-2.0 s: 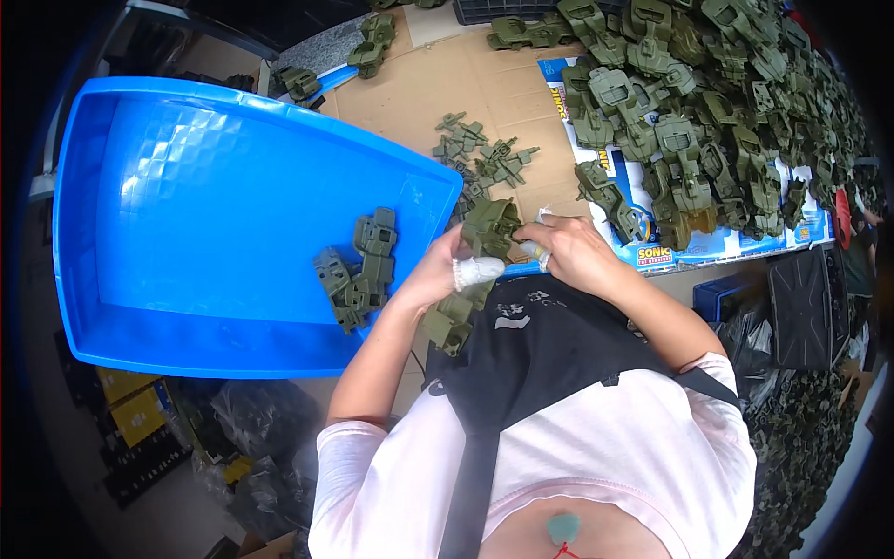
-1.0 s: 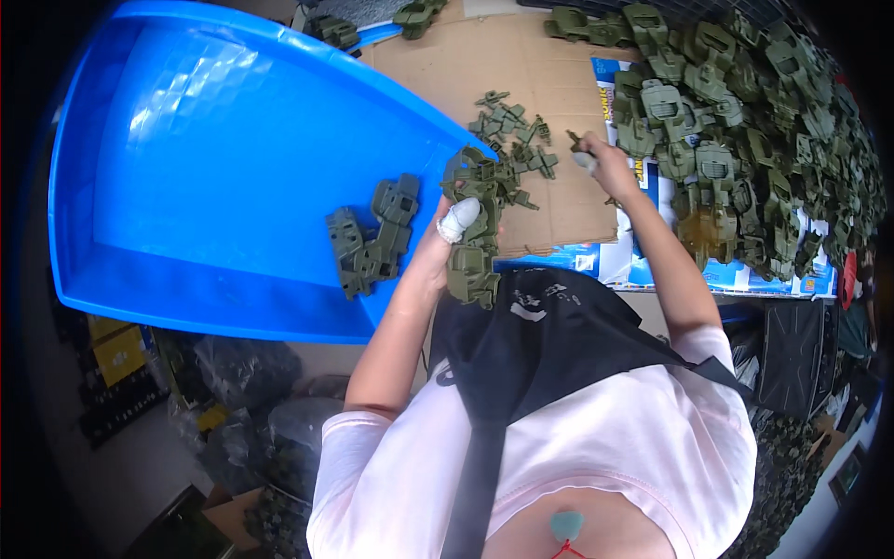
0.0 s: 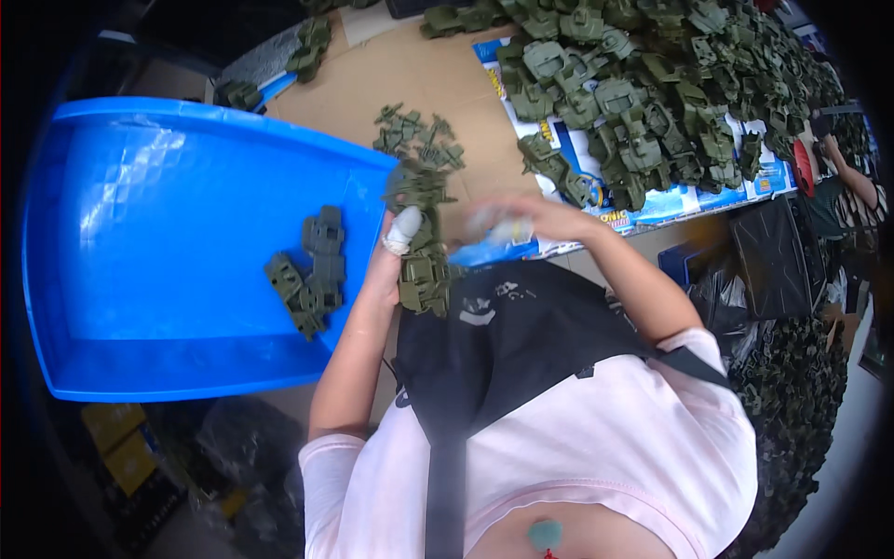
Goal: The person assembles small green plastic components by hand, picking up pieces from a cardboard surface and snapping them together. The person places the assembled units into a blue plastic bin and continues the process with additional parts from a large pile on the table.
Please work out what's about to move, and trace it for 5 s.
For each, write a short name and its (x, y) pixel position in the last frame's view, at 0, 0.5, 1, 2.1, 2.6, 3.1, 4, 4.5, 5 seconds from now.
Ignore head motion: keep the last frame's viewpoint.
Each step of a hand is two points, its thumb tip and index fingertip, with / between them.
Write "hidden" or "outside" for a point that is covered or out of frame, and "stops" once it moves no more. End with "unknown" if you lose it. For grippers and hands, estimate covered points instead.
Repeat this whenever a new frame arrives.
green toy vehicle body shell: (420, 240) (463, 188) (447, 179) (503, 261) (491, 253) (514, 217) (642, 260) (696, 230) hidden
green toy vehicle chassis: (555, 168) (477, 208) (460, 190) (503, 274) (496, 261) (530, 220) (649, 268) (698, 240) hidden
left hand: (409, 214)/(412, 201) (482, 196)/(441, 157) (467, 188)/(437, 156) (469, 272)/(491, 196) (475, 285)/(447, 212) (486, 251)/(418, 149) (622, 271)/(637, 237) (621, 231)/(669, 161) (304, 311)/(267, 310)
right hand: (500, 239)/(478, 209) (492, 238)/(502, 186) (514, 220)/(514, 171) (540, 271)/(529, 234) (468, 291)/(447, 226) (520, 218)/(528, 142) (645, 277)/(652, 236) (724, 248)/(730, 225) (746, 138)/(765, 132)

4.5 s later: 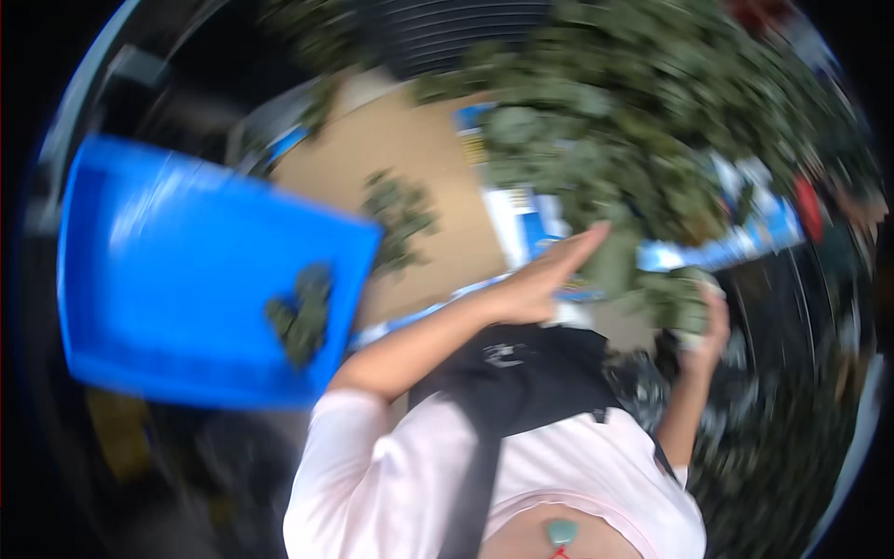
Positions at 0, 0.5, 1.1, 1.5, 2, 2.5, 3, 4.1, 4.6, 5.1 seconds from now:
large blue plastic bin: (207, 277) (207, 277) (187, 273) (176, 296) (150, 456) (242, 480) (322, 413) (288, 394) stops
green toy vehicle body shell: (286, 330) (286, 330) (286, 330) (309, 336) (411, 260) (463, 228) (486, 217) (450, 268) (477, 303) (412, 295)
green toy vehicle chassis: (284, 327) (284, 327) (284, 327) (305, 334) (412, 266) (468, 231) (492, 222) (447, 274) (477, 306) (411, 301)
green toy vehicle body shell: (313, 300) (313, 300) (323, 293) (351, 333) (390, 236) (450, 213) (476, 197) (318, 277) (323, 271) (323, 271)
left hand: (557, 299)/(601, 228) (291, 347)/(261, 341) (152, 363)/(145, 357) (164, 420)/(154, 419) outside (243, 497)/(224, 504) (313, 448)/(307, 453) (332, 291)/(302, 275) (425, 293)/(468, 252) (395, 343)/(395, 277)
right hand: (686, 311)/(696, 285) (729, 186)/(748, 176) (282, 327)/(295, 288) (316, 328)/(314, 298) (420, 223)/(434, 199) (499, 194)/(501, 175) (490, 189)/(511, 178) (482, 237)/(475, 218) (467, 236)/(458, 222) (436, 340)/(422, 312)

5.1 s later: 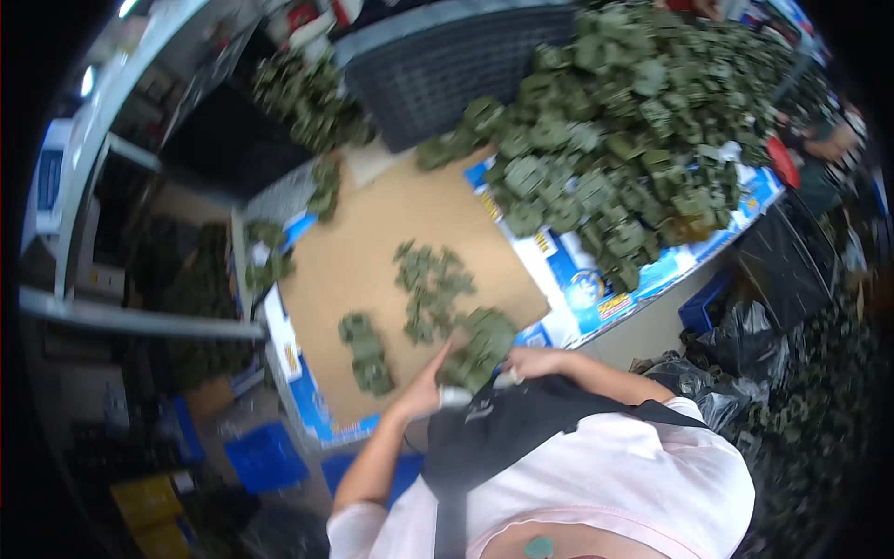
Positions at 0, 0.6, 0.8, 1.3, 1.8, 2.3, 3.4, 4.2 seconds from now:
green toy vehicle body shell: (475, 352) (451, 329) (420, 331) (396, 352) (433, 353) (440, 368) (432, 352) (456, 360)
green toy vehicle chassis: (475, 358) (462, 330) (463, 304) (538, 259) stops
small green toy gun piece: hidden hidden hidden (459, 256) (457, 315) (458, 327) hidden hidden
small green toy gun piece: hidden hidden hidden hidden hidden hidden (469, 284) (477, 371)
left hand: (468, 401)/(452, 339) (468, 362)/(430, 325) (439, 358)/(394, 328) (370, 351)/(397, 333) (446, 349)/(437, 320) (459, 362)/(445, 329) (408, 340)/(437, 340) (448, 328)/(468, 334)
right hand: (504, 389)/(482, 366) (475, 364)/(476, 303) (483, 346)/(488, 288) (473, 262)/(465, 251) (490, 324)/(465, 312) (495, 329)/(463, 325) (486, 288)/(476, 282) (508, 375)/(486, 375)

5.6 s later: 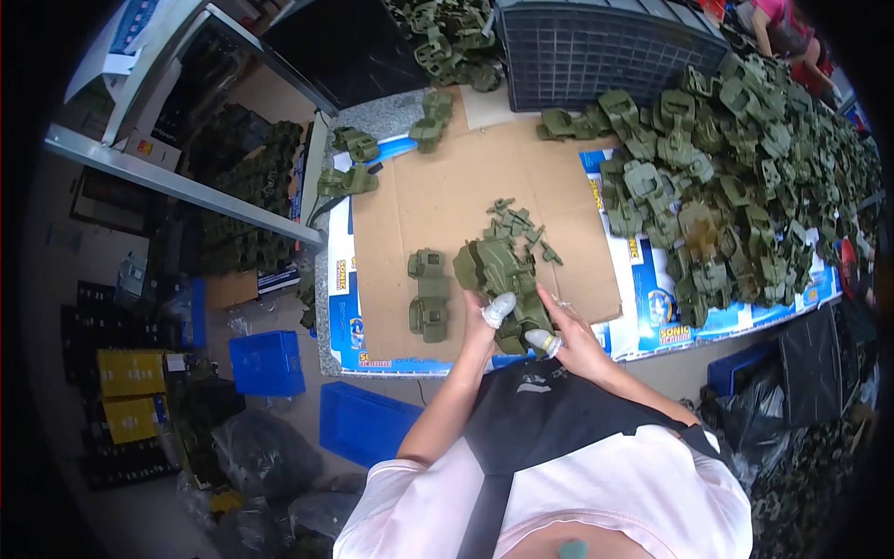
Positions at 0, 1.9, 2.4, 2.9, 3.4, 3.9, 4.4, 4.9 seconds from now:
green toy vehicle body shell: (503, 291) (566, 354) (569, 352) (592, 321) (593, 345) (573, 367) (740, 251) hidden
green toy vehicle chassis: (513, 296) (566, 362) (570, 359) (586, 319) (593, 353) (574, 378) (728, 253) hidden
left hand: (513, 296)/(477, 264) (546, 371)/(558, 309) (544, 372)/(539, 325) (573, 351)/(530, 265) (547, 366)/(543, 278) (540, 380)/(533, 305) (423, 295)/(379, 277) (480, 295)/(442, 260)
right hand: (533, 339)/(542, 287) (600, 369)/(598, 342) (552, 373)/(545, 322) (607, 315)/(617, 263) (617, 365)/(631, 308) (603, 395)/(610, 353) (725, 290)/(756, 283) (590, 306)/(607, 268)

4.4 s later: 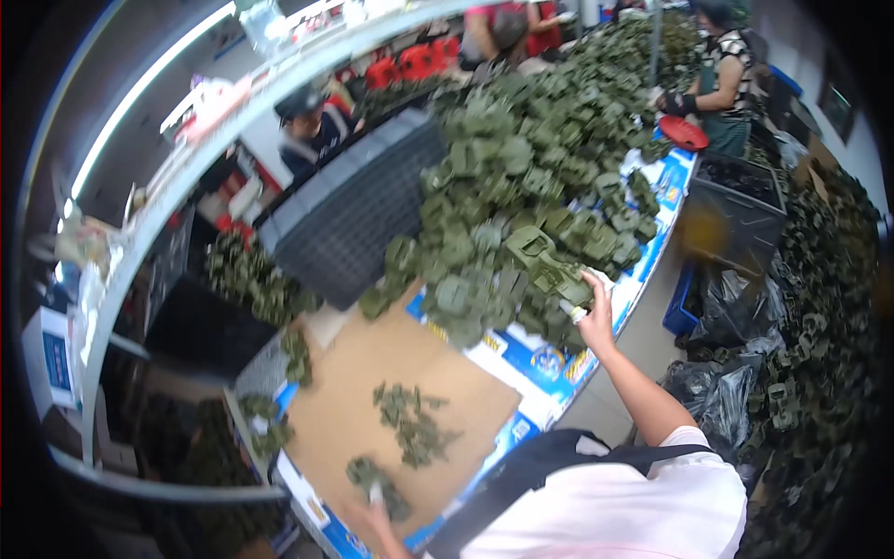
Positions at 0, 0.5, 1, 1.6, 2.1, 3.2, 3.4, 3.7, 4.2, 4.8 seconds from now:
green toy vehicle body shell: (377, 488) (359, 487) (442, 425) (497, 386) (497, 386) (497, 386) (497, 386) (489, 387) (431, 449) (442, 476)
green toy vehicle chassis: hidden hidden (411, 440) (353, 492) (361, 499) (398, 496) stops
small green toy gun piece: hidden hidden hidden hidden hidden (450, 381) (522, 360) (514, 377) (445, 418) (455, 436)
left hand: (377, 493)/(338, 500) (402, 471)/(364, 464) (439, 470)/(409, 453) (373, 492)/(373, 482) (378, 524)/(380, 511) (392, 515)/(370, 501) (483, 451)/(475, 430) (504, 376)/(483, 390) (438, 447)/(429, 426) (458, 470)/(442, 442)
right hand: (567, 305)/(584, 273) (479, 418)/(468, 383) (468, 453)/(460, 418) (405, 438)/(382, 420) (435, 446)/(419, 435) (469, 383)/(457, 377) (529, 365)/(524, 353) (521, 387)/(520, 377) (477, 418)/(456, 412) (486, 436)/(458, 435)

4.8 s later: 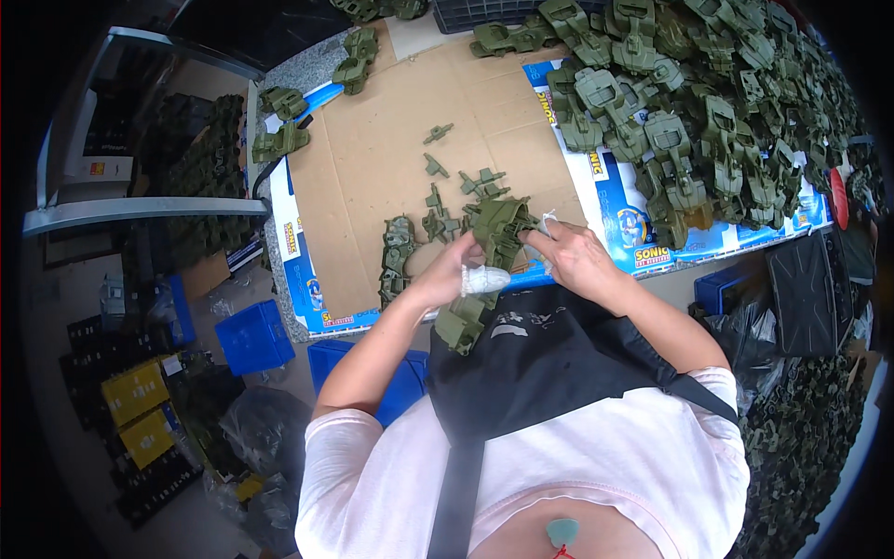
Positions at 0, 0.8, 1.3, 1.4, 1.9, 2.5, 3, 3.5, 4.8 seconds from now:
green toy vehicle body shell: (482, 273) (457, 273) (476, 266) (484, 274) (482, 274) (362, 278) (383, 241) (462, 226) (471, 212)
green toy vehicle chassis: (395, 260) (395, 260) (395, 260) (395, 260) (395, 260) (388, 250) (425, 219) (481, 220) (470, 214)
left hand: (502, 277)/(500, 229) (471, 263)/(464, 229) (470, 235)/(489, 245) (483, 241)/(499, 246) (477, 262)/(492, 270) (344, 278)/(362, 265) (356, 246)/(370, 218) (463, 232)/(438, 191) (452, 224)/(454, 201)
right hand: (555, 258)/(528, 237) (532, 237)/(529, 213) (549, 295)/(521, 290) (541, 300)/(515, 298) (515, 328)/(501, 323) (404, 292)/(400, 274) (435, 281)/(429, 229) (506, 269)/(526, 197) (496, 263)/(510, 214)

